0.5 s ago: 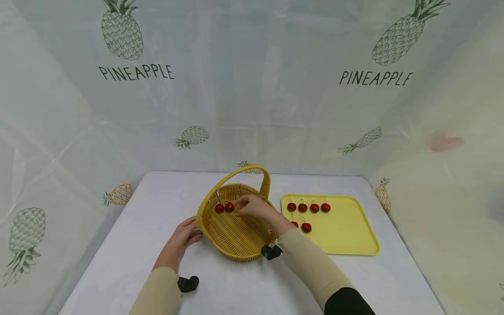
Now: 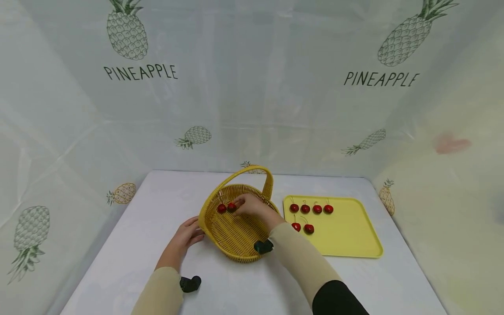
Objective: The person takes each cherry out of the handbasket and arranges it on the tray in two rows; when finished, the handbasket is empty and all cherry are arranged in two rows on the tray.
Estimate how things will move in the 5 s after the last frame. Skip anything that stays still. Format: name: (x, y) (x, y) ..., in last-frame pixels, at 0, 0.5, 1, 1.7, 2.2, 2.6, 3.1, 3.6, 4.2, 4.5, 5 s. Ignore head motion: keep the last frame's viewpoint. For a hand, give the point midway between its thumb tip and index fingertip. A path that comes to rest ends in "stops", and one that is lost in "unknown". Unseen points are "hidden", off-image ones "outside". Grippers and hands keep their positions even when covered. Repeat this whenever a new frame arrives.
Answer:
red cherry: (232, 207) (232, 207) (232, 208) (240, 208) (245, 210) (251, 214) (266, 219) (282, 223) (299, 227) (309, 230) (318, 230)
right hand: (232, 211) (228, 212) (228, 215) (235, 213) (241, 215) (247, 220) (262, 223) (278, 227) (297, 230) (308, 231) (319, 232)

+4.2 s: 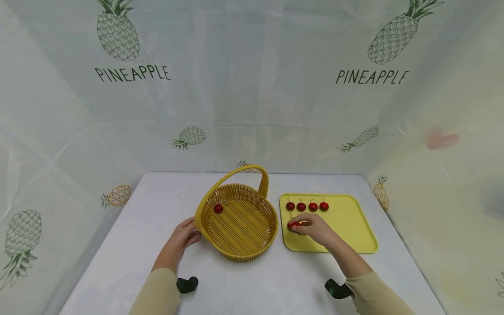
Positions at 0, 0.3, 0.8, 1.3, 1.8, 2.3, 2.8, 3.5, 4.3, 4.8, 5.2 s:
red cherry: (295, 225) (304, 228) (313, 228) stops
right hand: (292, 228) (303, 229) (314, 230) (319, 229) (320, 228) (319, 228) (318, 229) (319, 228) (294, 216) (267, 218) (249, 216)

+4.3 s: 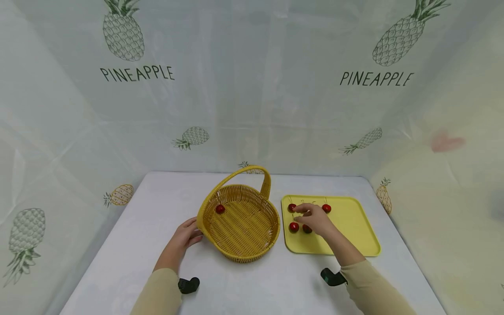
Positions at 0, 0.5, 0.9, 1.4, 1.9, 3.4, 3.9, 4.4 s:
right hand: (296, 218) (269, 219) (251, 217) (235, 213) (229, 212) (215, 216) (216, 217) (220, 219)

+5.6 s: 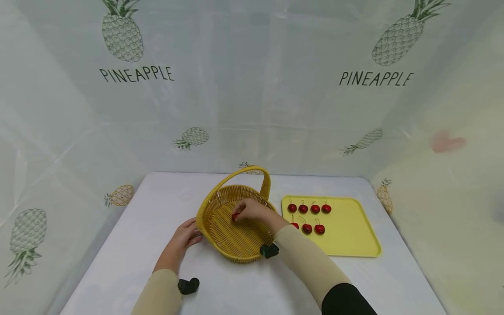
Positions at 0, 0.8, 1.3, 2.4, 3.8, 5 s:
red cherry: (235, 216) (247, 225) (261, 224) (293, 222) (330, 231) (334, 229)
right hand: (233, 221) (246, 229) (260, 228) (295, 224) (331, 232) (336, 230)

